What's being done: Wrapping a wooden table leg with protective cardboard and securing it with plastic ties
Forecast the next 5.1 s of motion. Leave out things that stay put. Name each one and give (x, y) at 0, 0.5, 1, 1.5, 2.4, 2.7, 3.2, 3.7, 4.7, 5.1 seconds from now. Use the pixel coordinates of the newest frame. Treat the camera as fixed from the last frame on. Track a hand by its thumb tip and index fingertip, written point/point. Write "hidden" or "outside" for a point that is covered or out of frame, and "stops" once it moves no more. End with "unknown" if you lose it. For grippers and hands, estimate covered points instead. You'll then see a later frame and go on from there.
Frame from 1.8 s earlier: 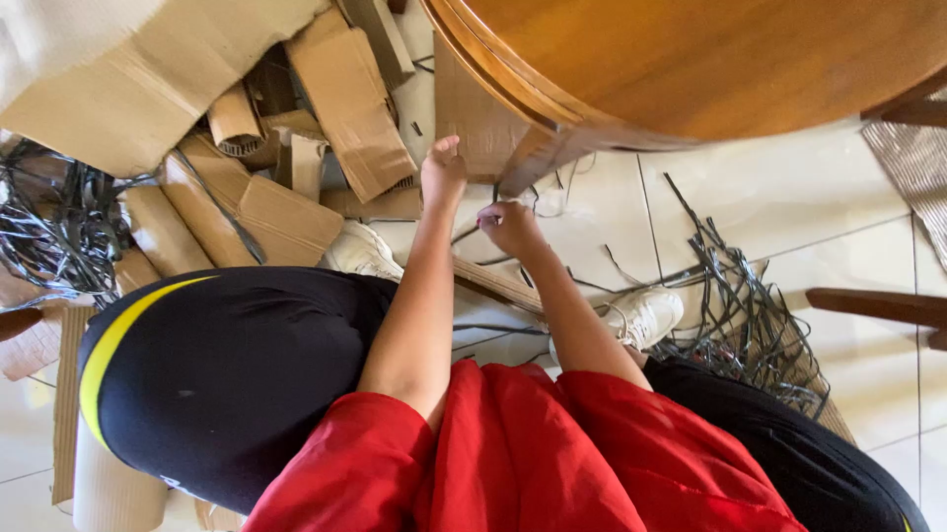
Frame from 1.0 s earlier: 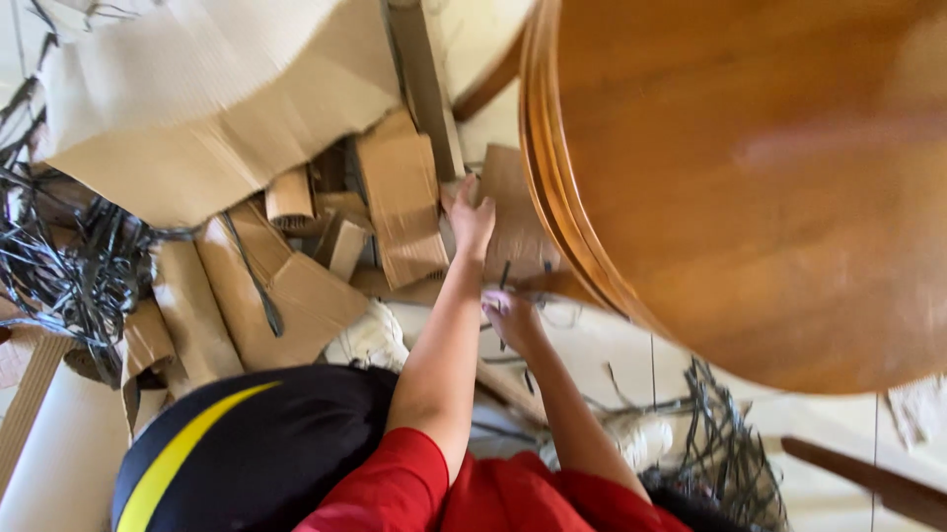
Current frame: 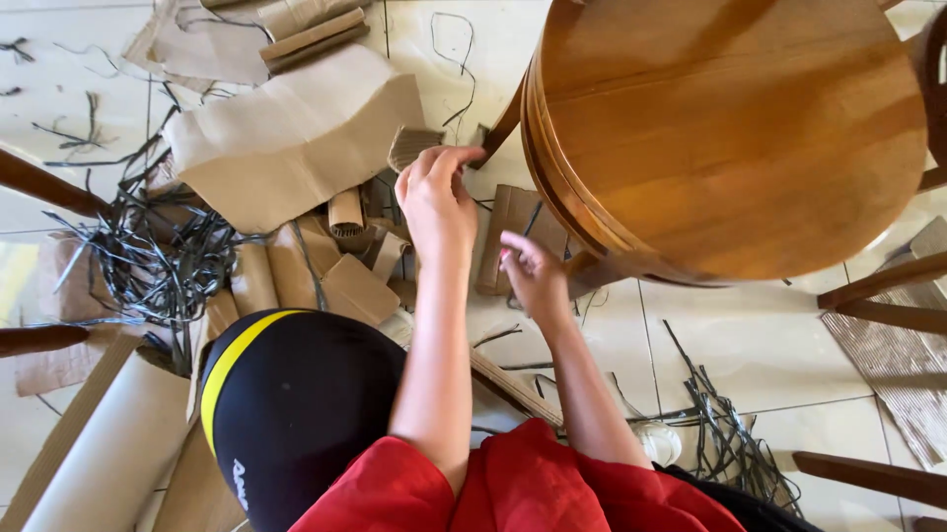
rolled corrugated cardboard sleeve: (414, 151) (549, 219) (548, 262) (549, 268) (556, 274) (567, 268) (561, 263) (571, 264) (567, 275) (572, 276)
dark plastic tie: (527, 233) hidden hidden hidden hidden hidden hidden hidden hidden (582, 325)
left hand: (456, 175)/(483, 155) (564, 286)/(601, 294) (531, 297)/(544, 236) (535, 297)/(540, 252) (538, 274)/(525, 231) (575, 297)/(557, 245) (572, 275)/(560, 236) (571, 286)/(561, 239) (580, 290)/(564, 250) (581, 293)/(570, 251)
right hand: (507, 255)/(501, 235) (558, 283)/(564, 281) (545, 293)/(548, 278) (551, 287)/(559, 272) (602, 280)/(621, 275) (602, 269)/(622, 260) (550, 280)/(563, 262) (541, 253)/(582, 242) (604, 276)/(606, 257) (606, 273)/(598, 269)

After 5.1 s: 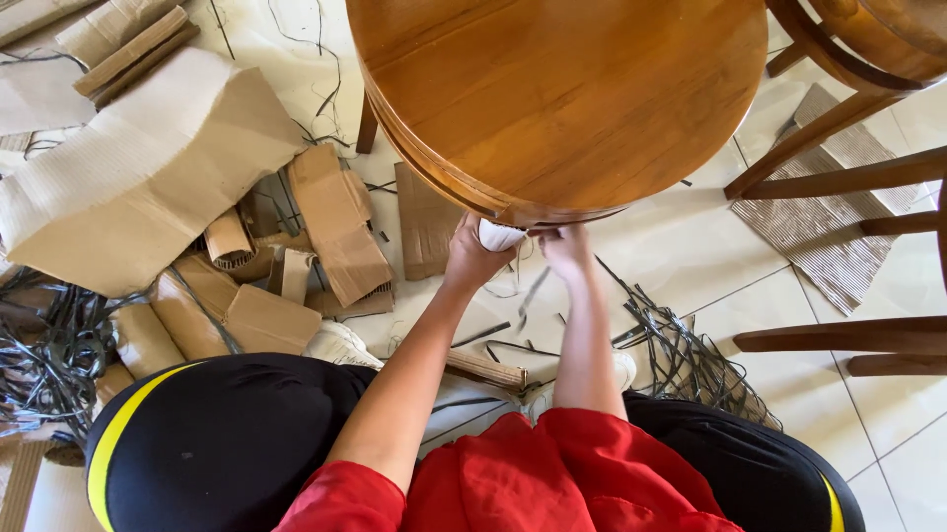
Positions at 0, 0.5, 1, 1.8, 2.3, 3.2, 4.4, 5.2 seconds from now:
dark plastic tie: (534, 285) (516, 278) (500, 244) (504, 267) (513, 274) (504, 259) (501, 262) (517, 249)
left hand: (517, 252)/(499, 213) (477, 216)/(488, 191) (450, 187)/(460, 181) (500, 284)/(509, 288) (506, 285)/(511, 282) (504, 261)/(501, 254) (511, 282)/(506, 277) (481, 251)/(483, 260)
right hand: (546, 228)/(538, 226) (529, 235)/(518, 225) (526, 239)/(516, 239) (520, 250)/(518, 256) (503, 254)/(510, 268) (507, 290)/(489, 296) (509, 263)/(508, 277) (575, 240)/(566, 257)

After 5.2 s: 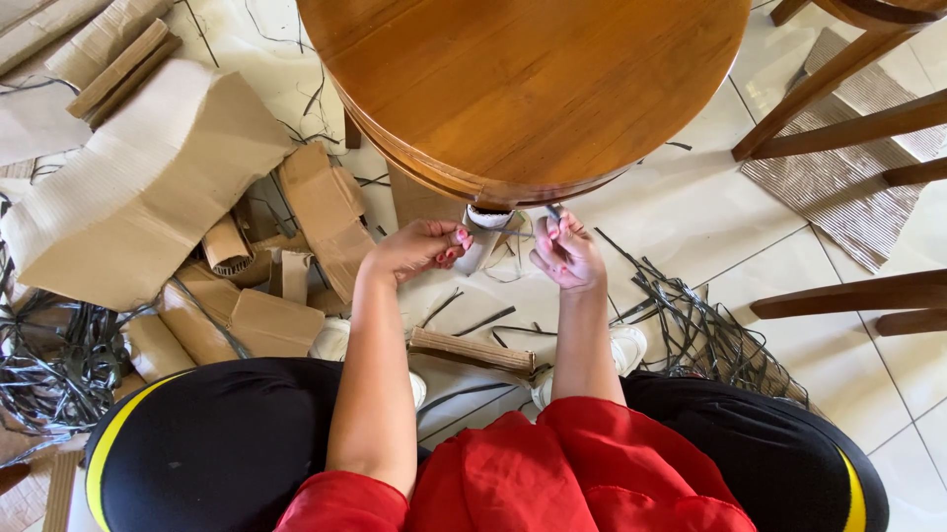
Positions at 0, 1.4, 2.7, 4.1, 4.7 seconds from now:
left hand: (466, 235)/(469, 244) (501, 234)/(489, 255) (470, 231)/(475, 251) (507, 235)/(518, 240) (492, 228)/(493, 230)
right hand: (563, 216)/(556, 233) (503, 241)/(507, 247) (530, 200)/(537, 207) (516, 241)/(529, 212) (515, 237)/(513, 230)

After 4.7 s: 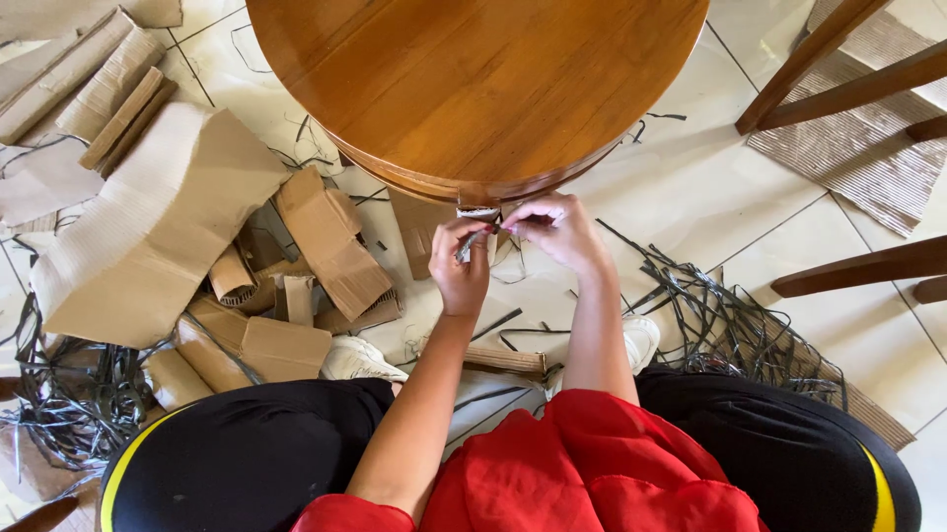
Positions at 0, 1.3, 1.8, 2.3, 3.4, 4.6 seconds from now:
left hand: (482, 224)/(483, 226) (498, 236)/(500, 225) (493, 231)/(496, 230) (485, 242)/(488, 235) (501, 222)/(507, 220) (486, 266)/(486, 265)
right hand: (509, 230)/(505, 224) (511, 234)/(513, 228) (523, 217)/(527, 210) (532, 207)/(530, 201) (530, 214)/(534, 223) (545, 213)/(546, 224)

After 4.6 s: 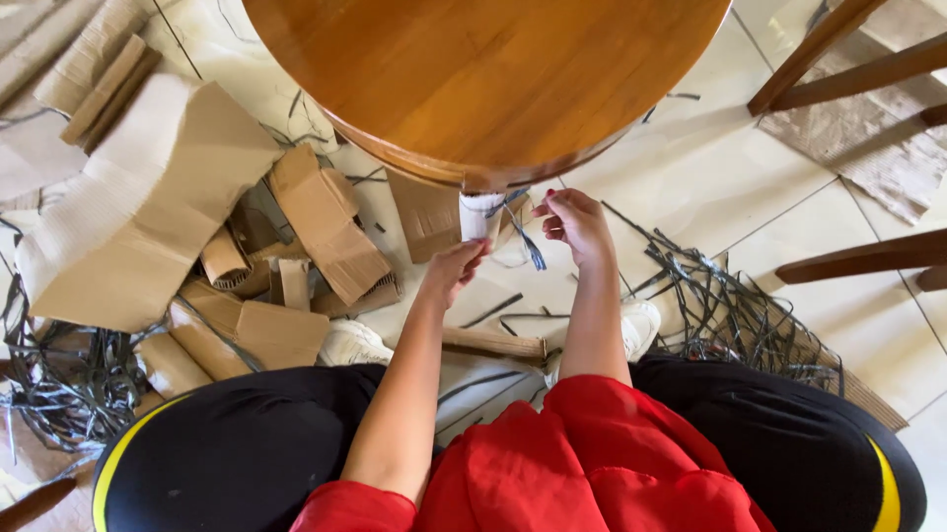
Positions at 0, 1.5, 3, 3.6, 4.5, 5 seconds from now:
dark plastic tie: (491, 310) hidden (488, 240) (473, 249) (477, 239) (478, 231)
left hand: (483, 245)/(483, 244) (454, 246)/(462, 245) (473, 236)/(465, 230) (486, 239)/(476, 237) stops
right hand: (547, 191)/(547, 202) (533, 188)/(536, 187) (499, 245)/(494, 240) (481, 261)/(483, 264) (491, 233)/(495, 224) (484, 231)/(494, 228)

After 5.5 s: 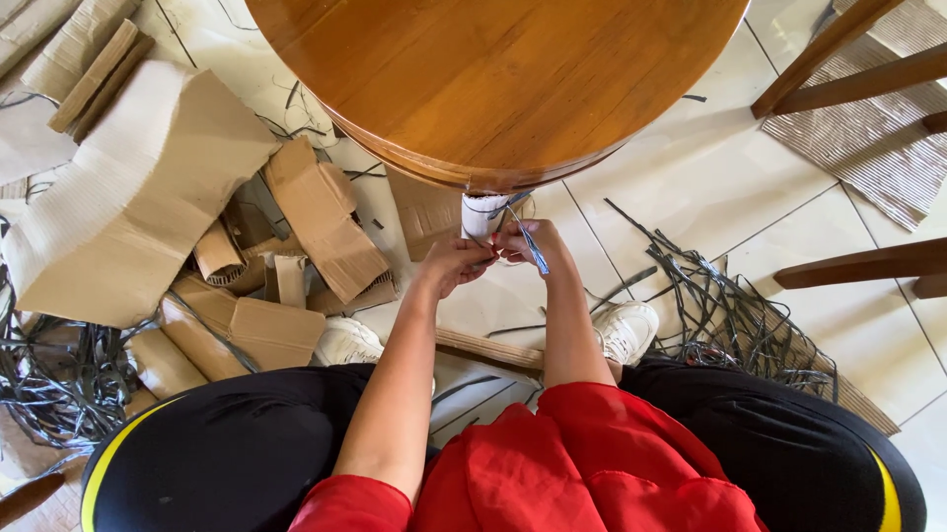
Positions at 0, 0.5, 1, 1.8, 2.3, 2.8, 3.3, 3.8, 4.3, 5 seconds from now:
dark plastic tie: (487, 248) (488, 249) (499, 263) (497, 261) (496, 262) (495, 261) (488, 255) stops
right hand: (496, 240)/(503, 238) (491, 240)/(501, 239) (500, 250)/(500, 248) (502, 260)/(496, 243) (493, 250)/(497, 241) (492, 250)/(496, 247) (491, 251)/(491, 254) stops

